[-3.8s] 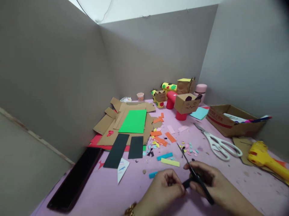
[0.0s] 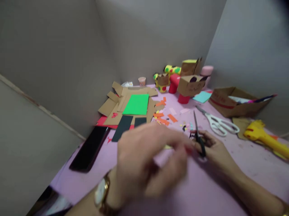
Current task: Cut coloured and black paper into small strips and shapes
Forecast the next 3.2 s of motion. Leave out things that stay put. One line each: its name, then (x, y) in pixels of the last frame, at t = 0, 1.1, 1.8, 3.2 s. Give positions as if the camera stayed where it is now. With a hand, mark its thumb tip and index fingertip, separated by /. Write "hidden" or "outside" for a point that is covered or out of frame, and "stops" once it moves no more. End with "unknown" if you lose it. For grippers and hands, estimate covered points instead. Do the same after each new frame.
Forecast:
black-handled scissors: (198, 137) (208, 131) (219, 126) (206, 136)
small piece of black paper: hidden (197, 136) (207, 130) (189, 137)
left hand: (165, 134)/(162, 144) (171, 117)/(169, 114) (187, 118)/(184, 117) (194, 142)/(190, 148)
right hand: (190, 143)/(191, 134) (198, 135)/(199, 126) (208, 127)/(209, 119) (194, 138)/(194, 131)

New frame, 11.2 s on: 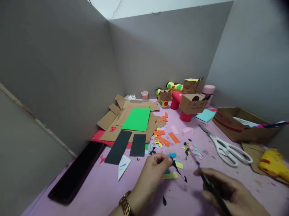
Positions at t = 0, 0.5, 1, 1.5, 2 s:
black-handled scissors: (205, 180) (205, 176) (204, 179) (198, 202) (207, 170)
small piece of black paper: (175, 166) (194, 183) (195, 189) hidden hidden
left hand: (173, 158)/(172, 167) (188, 169)/(192, 187) (184, 174)/(184, 181) (157, 203)/(168, 210) (185, 150)/(192, 148)
right hand: (197, 191)/(192, 177) (193, 186)/(192, 170) (196, 193)/(191, 173) outside/(188, 207) (215, 200)/(193, 174)

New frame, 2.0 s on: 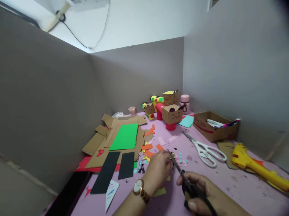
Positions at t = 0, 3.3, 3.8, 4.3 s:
black-handled scissors: (185, 180) hidden (185, 183) (197, 172)
blue paper strip: hidden (156, 164) (158, 170) (178, 183)
left hand: (171, 162)/(177, 159) (148, 170)/(152, 172) (154, 175)/(154, 176) (170, 177)/(167, 176)

